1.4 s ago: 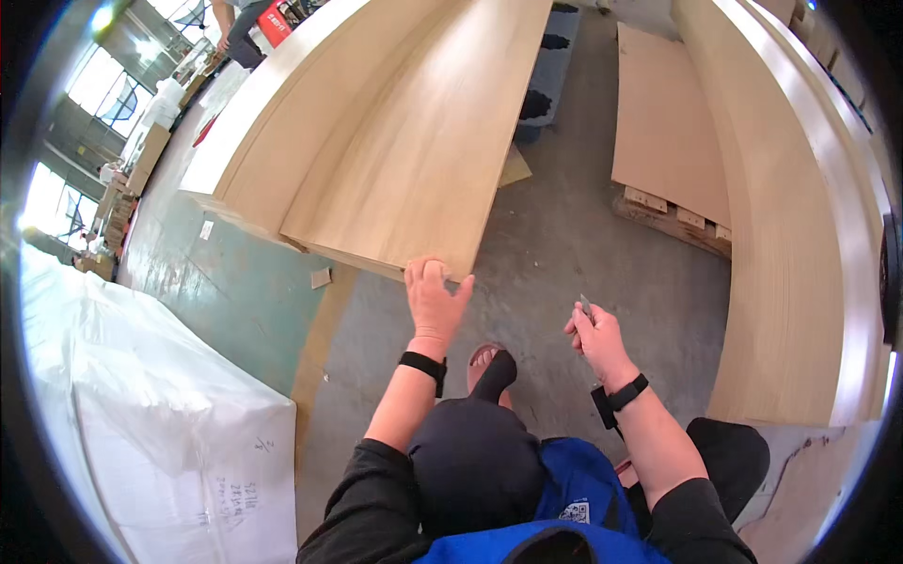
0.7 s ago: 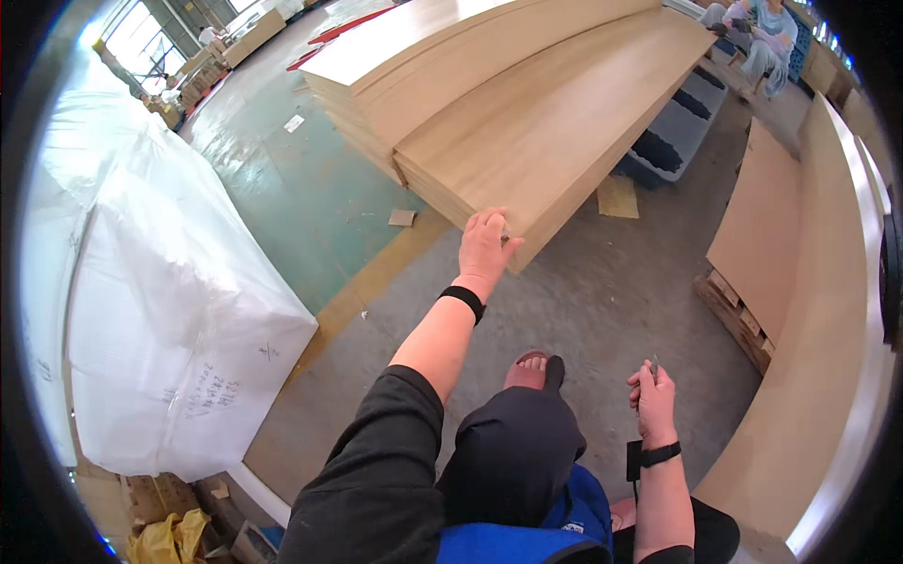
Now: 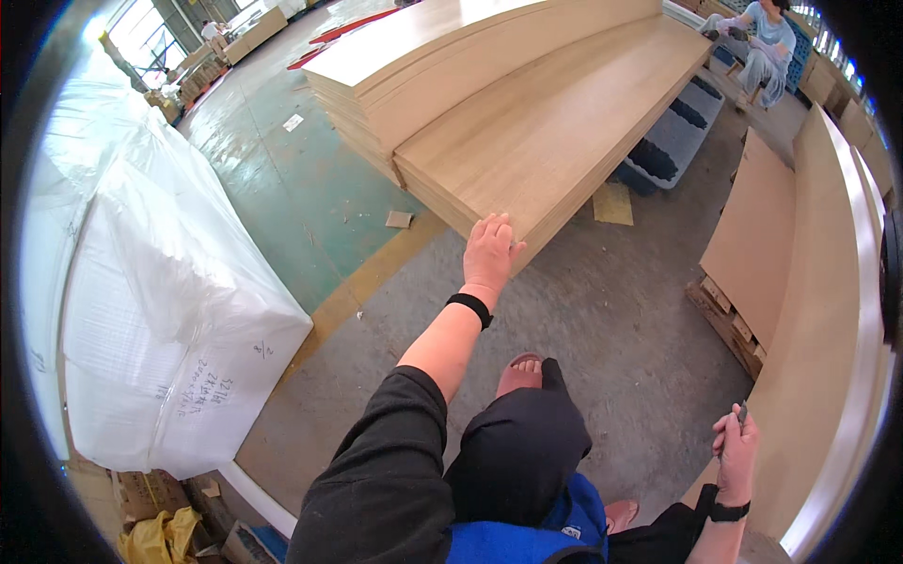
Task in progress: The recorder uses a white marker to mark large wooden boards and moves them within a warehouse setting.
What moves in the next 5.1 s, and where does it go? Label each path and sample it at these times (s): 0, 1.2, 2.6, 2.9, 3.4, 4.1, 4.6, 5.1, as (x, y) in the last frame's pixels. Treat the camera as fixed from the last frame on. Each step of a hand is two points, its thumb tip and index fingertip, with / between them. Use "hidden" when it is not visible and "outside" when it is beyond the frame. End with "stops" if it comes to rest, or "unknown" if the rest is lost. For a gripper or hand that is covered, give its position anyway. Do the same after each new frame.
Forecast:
small white marker: hidden (497, 247) hidden (537, 239) (769, 500) (770, 512) (767, 502) (757, 448)
small metal blade: (742, 415) (735, 421) (747, 443) (753, 459) (778, 540) hidden hidden hidden
long wooden board with drilled holes: (858, 296) (858, 296) (858, 296) (858, 296) (858, 296) (858, 296) (843, 434) (823, 376)
left hand: (519, 246)/(506, 230) (507, 255)/(495, 229) (503, 249)/(490, 232) (566, 245)/(530, 248) (784, 509)/(762, 517) (765, 529)/(780, 507) (764, 513)/(791, 485) (765, 466)/(769, 434)
right hand: (732, 413)/(725, 420) (728, 418)/(717, 424) (740, 438)/(731, 438) (747, 454)/(736, 459) (780, 532)/(772, 530) unknown

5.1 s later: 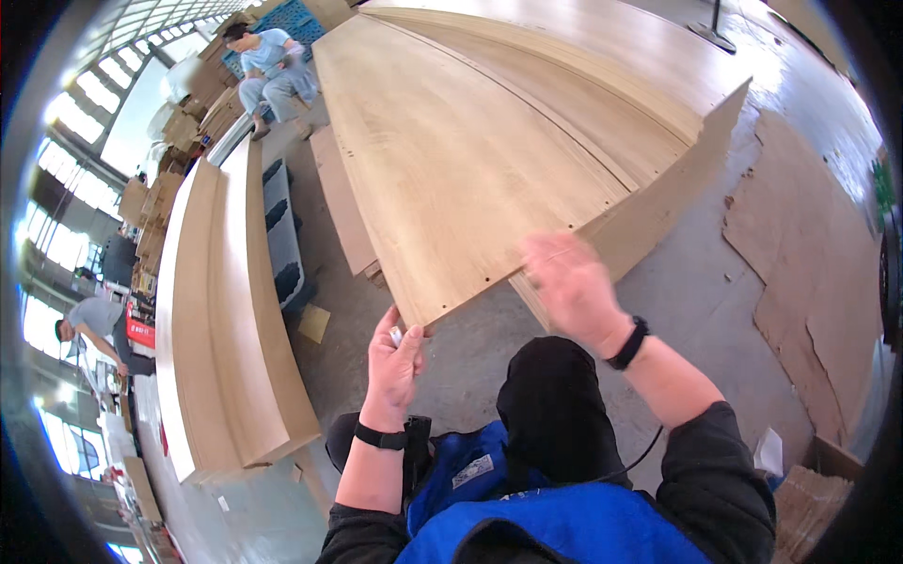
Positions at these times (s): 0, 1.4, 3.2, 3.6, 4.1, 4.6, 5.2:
small white marker: (397, 336) (439, 300) (296, 365) (312, 362) (234, 319) (173, 276) (196, 234)
small metal blade: hidden hidden hidden (441, 281) (242, 299) (179, 252) (193, 222)
long wooden board with drilled holes: (444, 162) (401, 121) (483, 74) stops
left hand: (419, 323)/(410, 302) (453, 293)/(464, 292) (306, 354)/(306, 352) (315, 356)/(319, 355) (195, 364)/(204, 362) (174, 267)/(180, 270) (196, 228)/(200, 232)
right hand: (538, 282)/(527, 262) (633, 155)/(641, 149) (391, 260)/(386, 263) (443, 268)/(445, 263) (237, 308)/(247, 297) (175, 251)/(182, 256) (190, 221)/(194, 226)

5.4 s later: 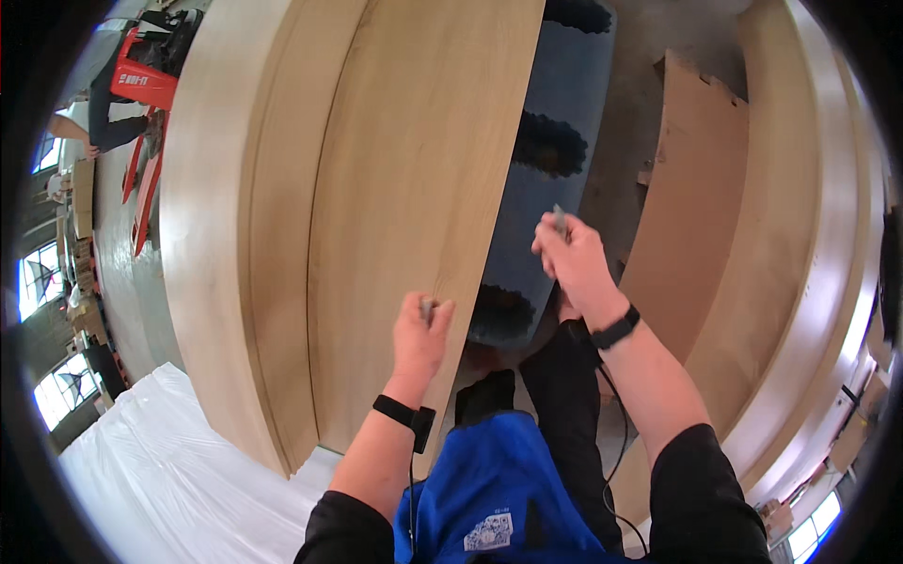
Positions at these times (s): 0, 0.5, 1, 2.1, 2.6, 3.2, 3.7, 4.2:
small white marker: (426, 307) (406, 311) (404, 313) (494, 258) (490, 261) (428, 273) stops
small metal blade: (560, 221) (532, 121) (526, 128) (507, 249) (501, 256) (524, 175) (518, 153) (516, 158)
left hand: (449, 304)/(430, 303) (439, 311)/(411, 312) (437, 312)/(408, 312) (510, 261)/(498, 249) (502, 260)/(491, 252) (457, 277)/(431, 269) stops
right hand: (539, 227)/(535, 228) (513, 121)/(514, 126) (508, 134)/(506, 126) (518, 252)/(520, 252) (512, 258)/(513, 256) (524, 177)/(528, 196) (520, 150)/(523, 174) (516, 158)/(516, 180)

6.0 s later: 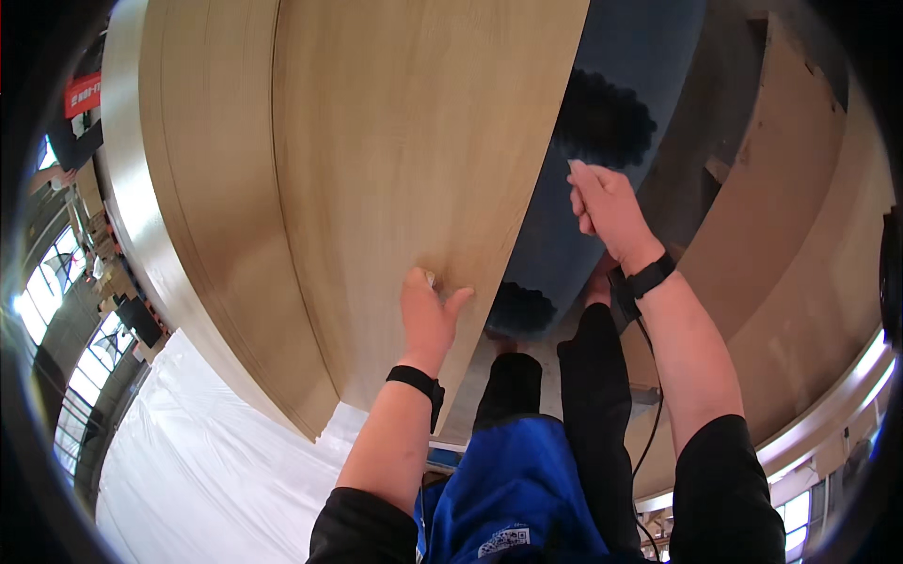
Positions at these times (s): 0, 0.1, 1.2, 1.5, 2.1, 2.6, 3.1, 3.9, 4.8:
small metal blade: (571, 164) (563, 147) (553, 161) (561, 111) (590, 139) (573, 162) (563, 121) (571, 99) (581, 106)
right hand: (575, 160)/(570, 190) (569, 144)/(562, 175) (555, 159)/(561, 191) (562, 106)/(559, 138) (594, 134)/(588, 163) (571, 157)/(572, 188) (559, 121)/(562, 155) (569, 96)/(575, 134) (580, 103)/(586, 137)

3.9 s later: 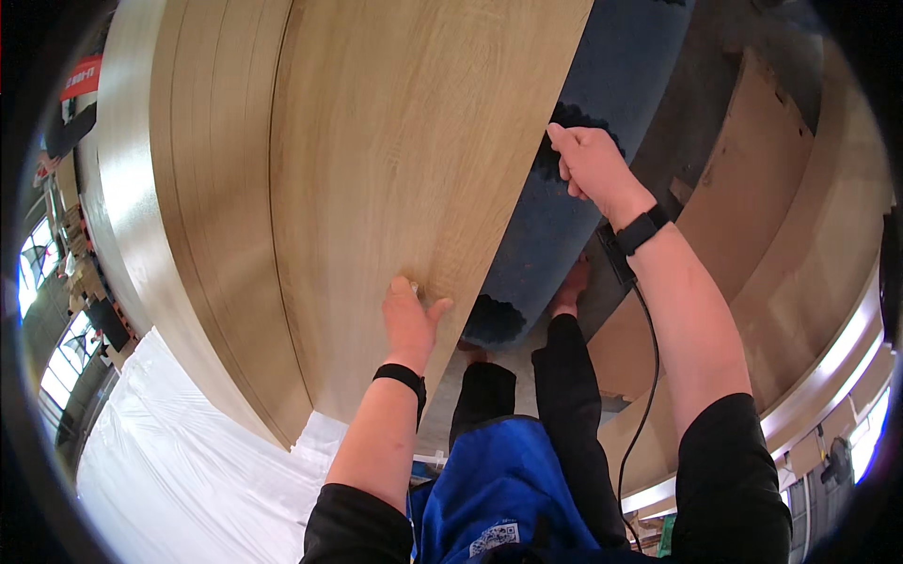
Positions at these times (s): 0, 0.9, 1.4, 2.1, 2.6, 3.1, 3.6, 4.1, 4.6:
small white marker: (415, 288) (414, 287) (416, 288) (413, 288) (414, 288) (417, 289) (416, 288) (490, 451) (496, 450)
small metal blade: (550, 128) (558, 135) (556, 133) (504, 239) (513, 223) (519, 229) (528, 237) (537, 252) (508, 257)
left hand: (444, 304)/(413, 288) (443, 305)/(412, 289) (444, 301)/(414, 284) (442, 303)/(412, 286) (445, 301)/(415, 285) (445, 305)/(418, 293) (444, 301)/(416, 292) (502, 450)/(491, 449) (508, 445)/(497, 445)
right hand: (550, 126)/(551, 160) (558, 132)/(561, 162) (561, 134)/(558, 162) (501, 242)/(524, 268) (506, 223)/(522, 253) (518, 229)/(530, 258) (510, 202)/(511, 227) (523, 222)/(525, 239) (505, 256)/(509, 274)

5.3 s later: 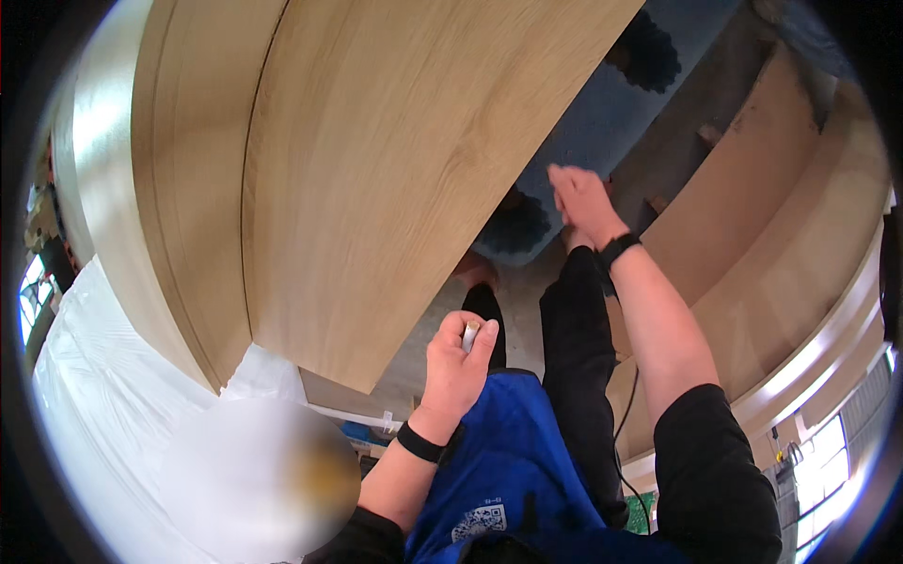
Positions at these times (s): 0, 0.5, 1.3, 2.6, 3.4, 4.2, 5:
small white marker: (470, 336) (502, 380) (509, 379) (510, 377) (510, 379) (508, 379) (494, 394)
small metal blade: (552, 169) (559, 178) (540, 162) (556, 135) (553, 132) (567, 112) (466, 258)
left hand: (494, 323)/(482, 330) (516, 381)/(501, 377) (520, 381)/(503, 378) (520, 378)/(504, 374) (520, 380)/(504, 376) (519, 381)/(502, 378) (506, 397)/(493, 393)
right hand: (551, 164)/(553, 193) (559, 175)/(560, 201) (537, 163)/(536, 187) (557, 141)/(563, 169) (546, 135)/(551, 166) (560, 113)/(553, 143) (466, 259)/(477, 277)

